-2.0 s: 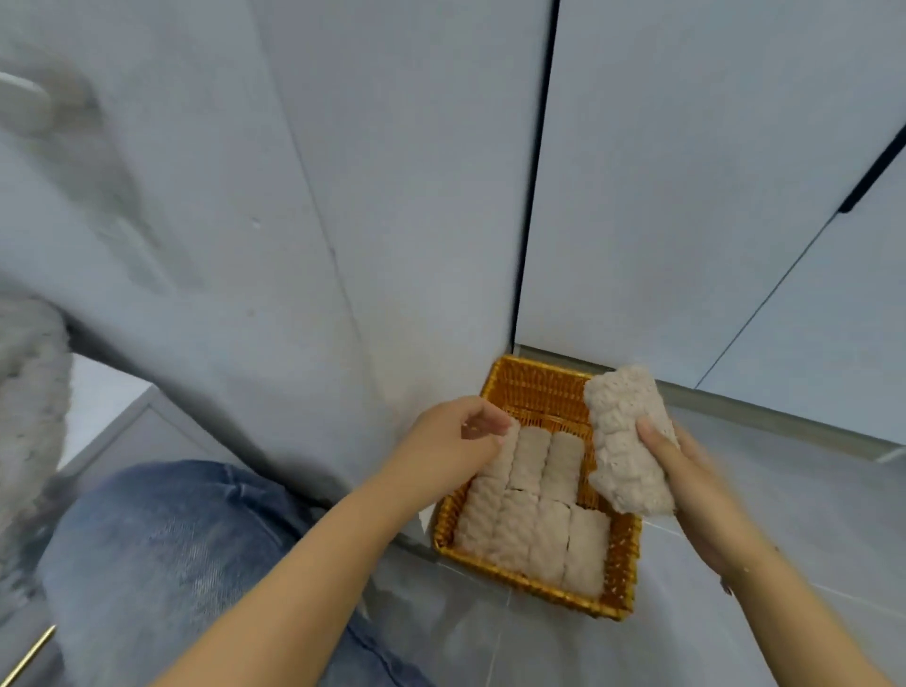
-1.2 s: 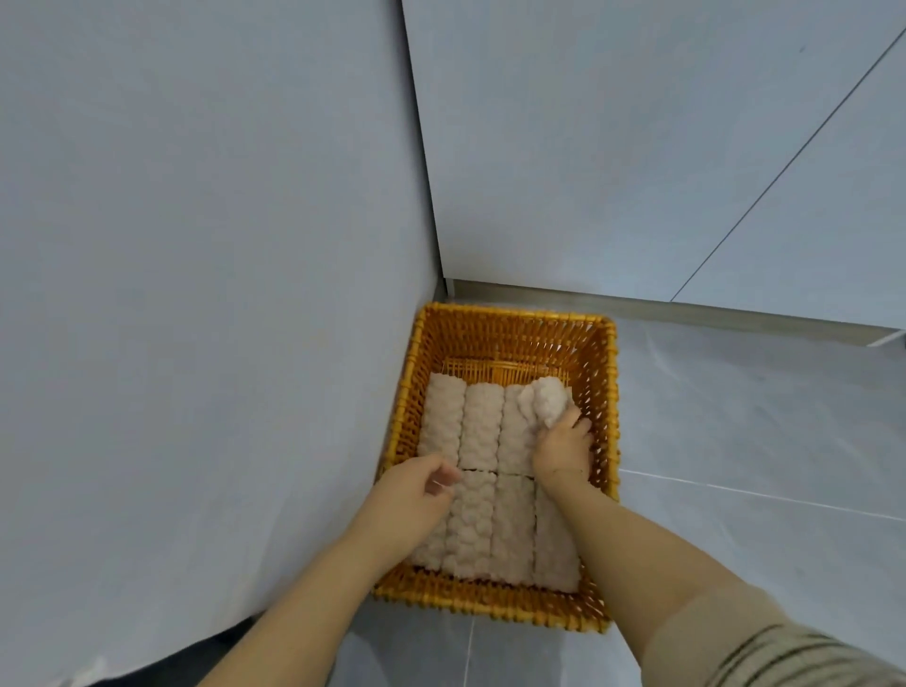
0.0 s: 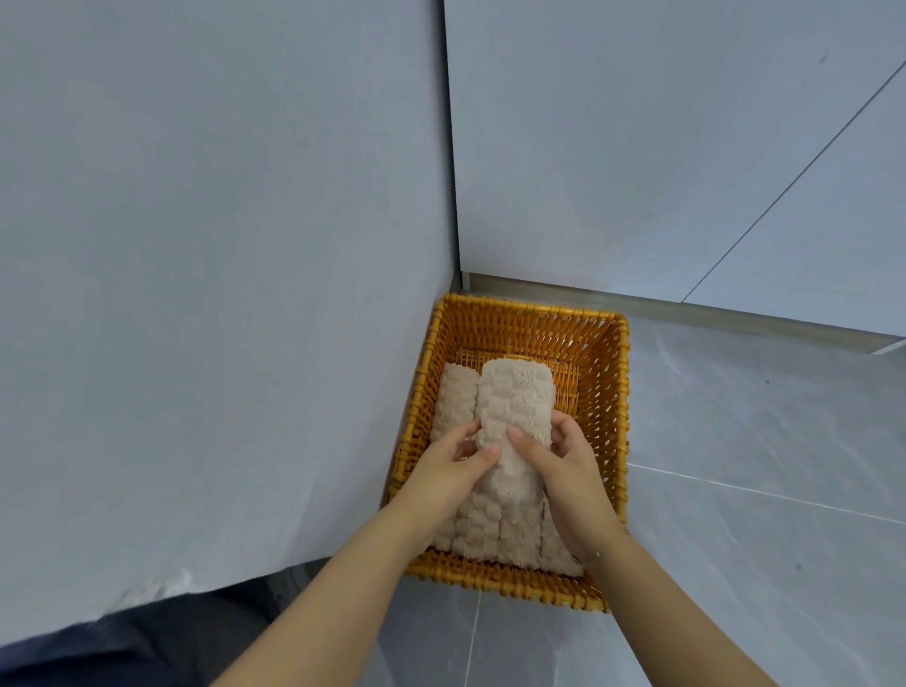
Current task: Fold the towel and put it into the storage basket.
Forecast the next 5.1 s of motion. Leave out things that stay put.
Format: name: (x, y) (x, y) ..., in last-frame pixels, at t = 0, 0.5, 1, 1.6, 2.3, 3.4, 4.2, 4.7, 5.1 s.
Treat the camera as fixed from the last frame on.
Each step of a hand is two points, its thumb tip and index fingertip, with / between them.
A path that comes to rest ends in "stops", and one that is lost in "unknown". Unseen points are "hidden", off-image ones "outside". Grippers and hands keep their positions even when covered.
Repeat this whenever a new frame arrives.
folded beige towel: (514, 422) (526, 438) (531, 461) (576, 415) (534, 438) (577, 428) (573, 422) (565, 413) (575, 419)
left hand: (500, 443)/(494, 417) (512, 458)/(506, 426) (499, 479)/(510, 446) (453, 472)/(450, 426) (520, 460)/(499, 419) (440, 456)/(445, 415) (450, 470)/(449, 427) stops
right hand: (511, 432)/(522, 410) (527, 399)/(504, 397) (540, 440)/(504, 386) (573, 404)/(559, 376) (541, 413)/(520, 408) (555, 398)/(571, 382) (582, 440)/(590, 444) (550, 419)/(563, 378) (534, 412)/(565, 390)

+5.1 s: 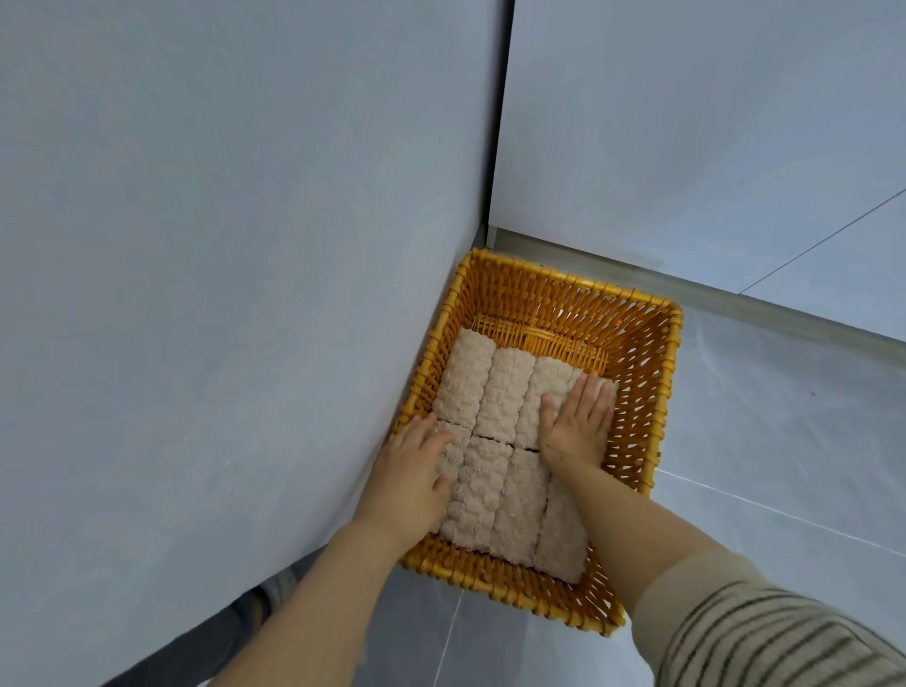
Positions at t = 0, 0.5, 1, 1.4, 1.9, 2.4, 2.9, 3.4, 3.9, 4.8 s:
left hand: (447, 460)/(455, 413) (447, 460)/(454, 415) (447, 459)/(455, 418) (461, 511)/(479, 457) unknown
right hand: (550, 397)/(589, 377) (596, 372)/(591, 383) (587, 373)/(592, 361) (574, 458)/(547, 439) unknown

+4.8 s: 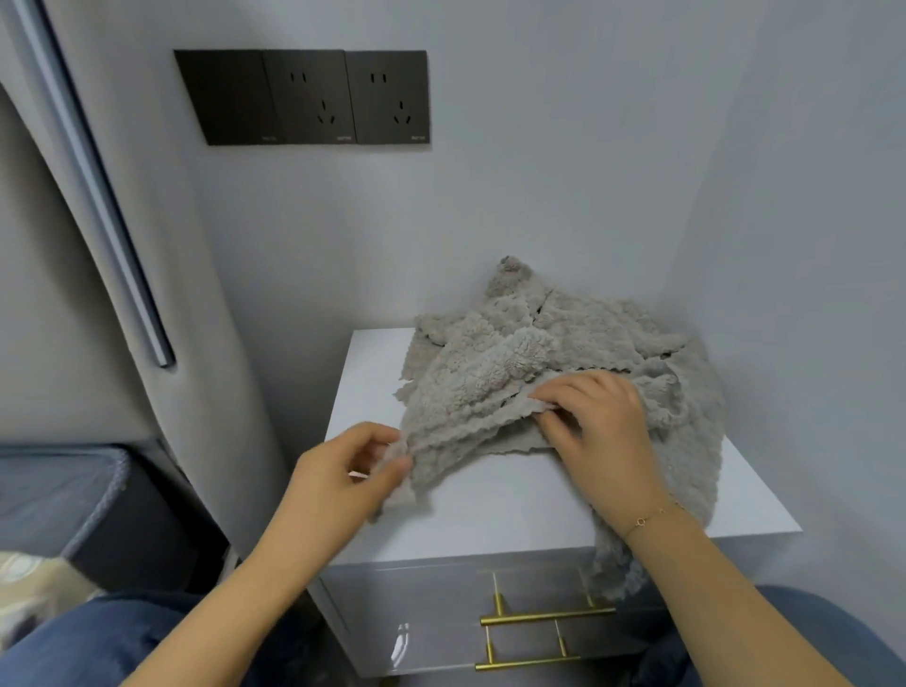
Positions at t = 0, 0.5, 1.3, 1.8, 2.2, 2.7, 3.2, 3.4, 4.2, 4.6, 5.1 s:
gray textured towel: (474, 397) (463, 415) (476, 237) (463, 290) (465, 483) (454, 477) (456, 457) (458, 455) (460, 451) (448, 461) (439, 470)
gray textured towel: hidden hidden (666, 521) (666, 521) (666, 521) (666, 521) (666, 521) (666, 521) (636, 358) (606, 271) (592, 288)
left hand: (405, 457)/(404, 444) (417, 559)/(419, 496) (351, 192)/(352, 202) (311, 280)/(316, 273) (318, 583)/(326, 576) (370, 433)/(365, 440) (374, 410)/(365, 422) (379, 411)/(370, 415) (371, 418)/(371, 417) (370, 417)/(368, 420) (361, 429)/(364, 429)
right hand: (539, 412)/(532, 401) (515, 416)/(516, 408) (585, 154)/(593, 146) (623, 212)/(618, 199) (609, 548)/(601, 531) (561, 421)/(562, 420) (552, 389)/(559, 396) (549, 382)/(556, 387) (649, 360)/(641, 360) (662, 261)/(667, 276) (516, 409)/(565, 420)

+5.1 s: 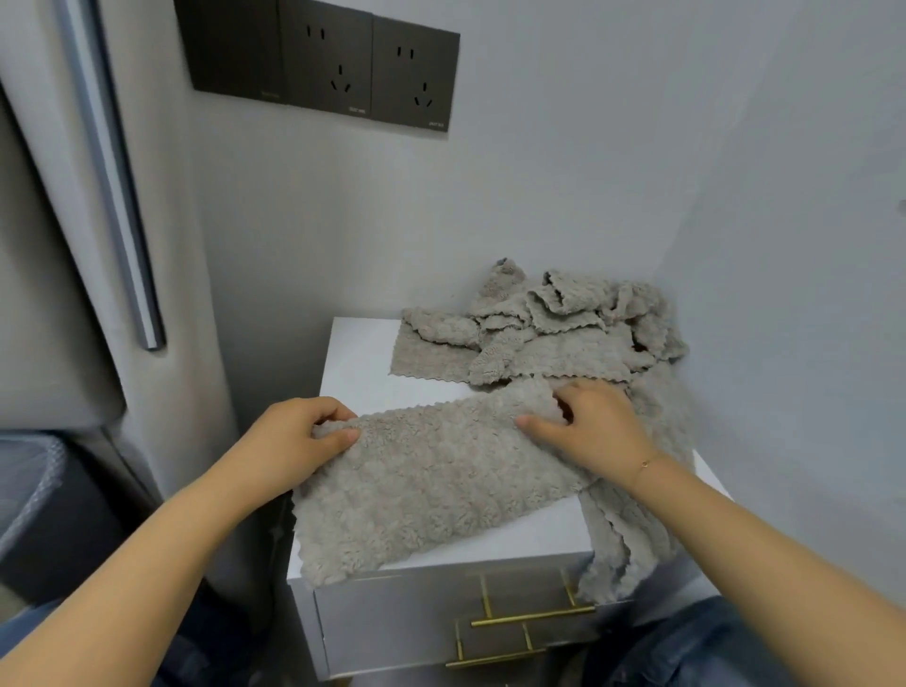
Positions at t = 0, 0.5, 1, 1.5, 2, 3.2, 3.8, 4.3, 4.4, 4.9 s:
gray textured towel: (439, 475) (421, 456) (390, 447) (377, 434) (385, 445) (388, 437) (387, 442) (392, 473) (392, 466) (384, 451)
left hand: (358, 428)/(361, 428) (345, 495)/(338, 448) (338, 505)/(316, 419) (370, 548)/(387, 497) (372, 578)/(382, 509) (357, 502)/(348, 468) (367, 577)/(364, 486) (350, 567)/(356, 546) (356, 552)/(346, 542) (344, 493)/(309, 540)
right hand: (518, 416)/(564, 429) (460, 337)/(482, 319) (361, 340)/(364, 315) (425, 492)/(405, 462) (424, 570)/(413, 489) (443, 488)/(449, 449) (432, 563)/(429, 484) (449, 554)/(444, 520) (446, 541)/(448, 523) (433, 476)/(487, 498)

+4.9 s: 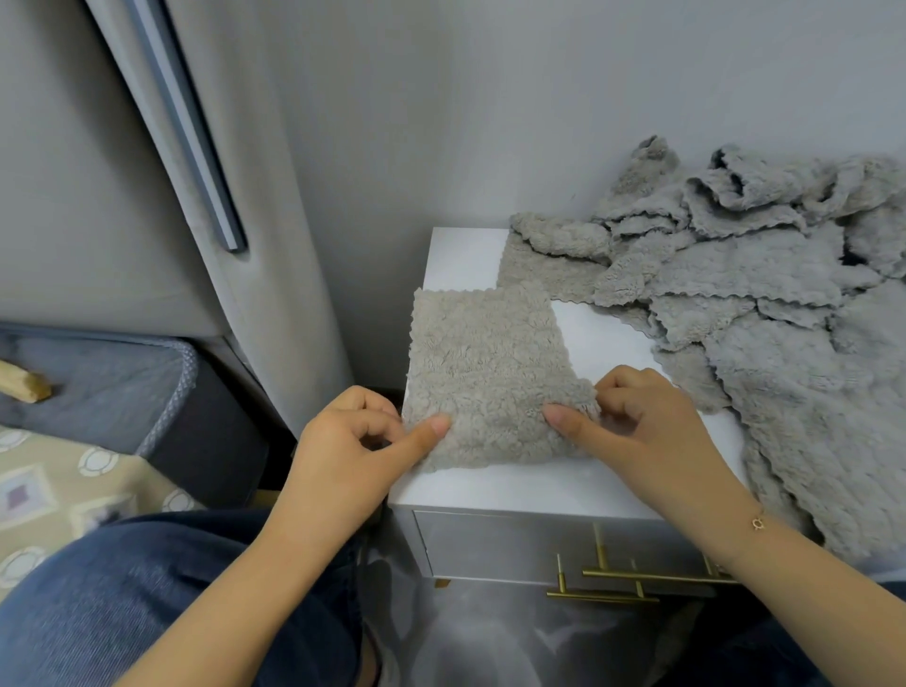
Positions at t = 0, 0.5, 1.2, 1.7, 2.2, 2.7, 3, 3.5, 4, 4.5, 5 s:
gray textured towel: (491, 380) (489, 379) (500, 418) (490, 390) (487, 381) (495, 398) (494, 397) (489, 376) (519, 360) (702, 434) outside
left hand: (446, 423)/(409, 468) (443, 429)/(454, 391) (466, 500)/(453, 440) (453, 398)/(423, 399) (447, 390)/(450, 372) (461, 441)/(453, 402) (456, 408)/(439, 400) (436, 358)/(417, 382) (476, 337)/(464, 328) (642, 374)/(607, 342) outside
right hand: (551, 414)/(618, 446) (546, 424)/(537, 391) (564, 488)/(559, 443) (536, 394)/(589, 396) (529, 417)/(525, 378) (537, 433)/(523, 394) (539, 390)/(545, 382) (518, 345)/(573, 367) (541, 359)/(532, 306) (712, 422)/(658, 374) outside

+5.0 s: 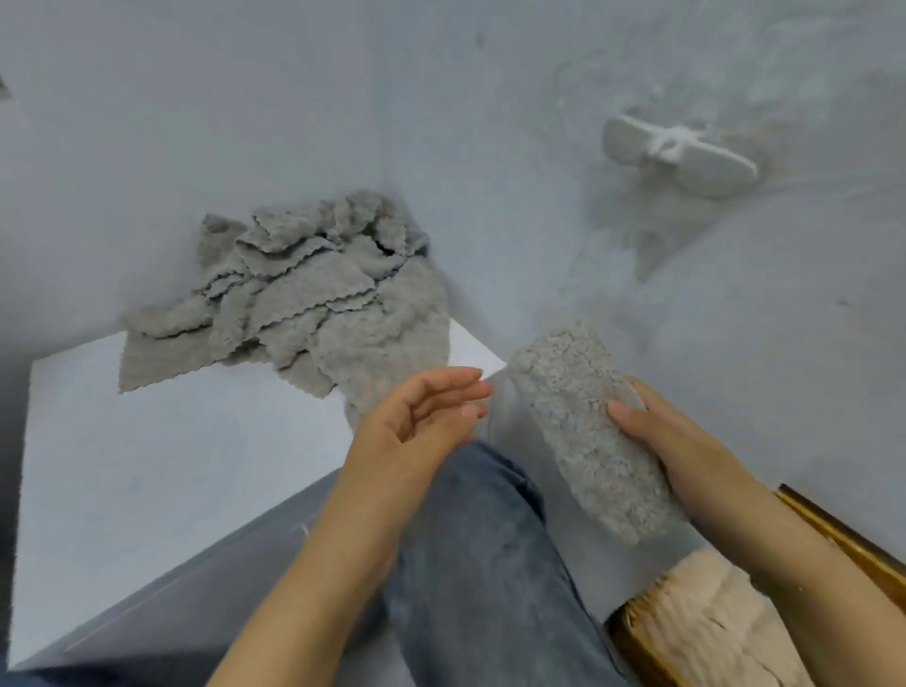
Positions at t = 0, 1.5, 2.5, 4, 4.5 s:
gray textured towel: (595, 432) (697, 614) (741, 615) hidden hidden
gray textured towel: (379, 347) hidden hidden (385, 357) (325, 420)
left hand: (471, 410)/(482, 380) (694, 648)/(689, 598) (735, 635)/(738, 628) (424, 403)/(411, 387) (257, 484)/(254, 482)
right hand: (613, 402)/(580, 384) (688, 612)/(675, 610) (788, 673)/(781, 645) (431, 330)/(412, 320) (359, 399)/(343, 383)

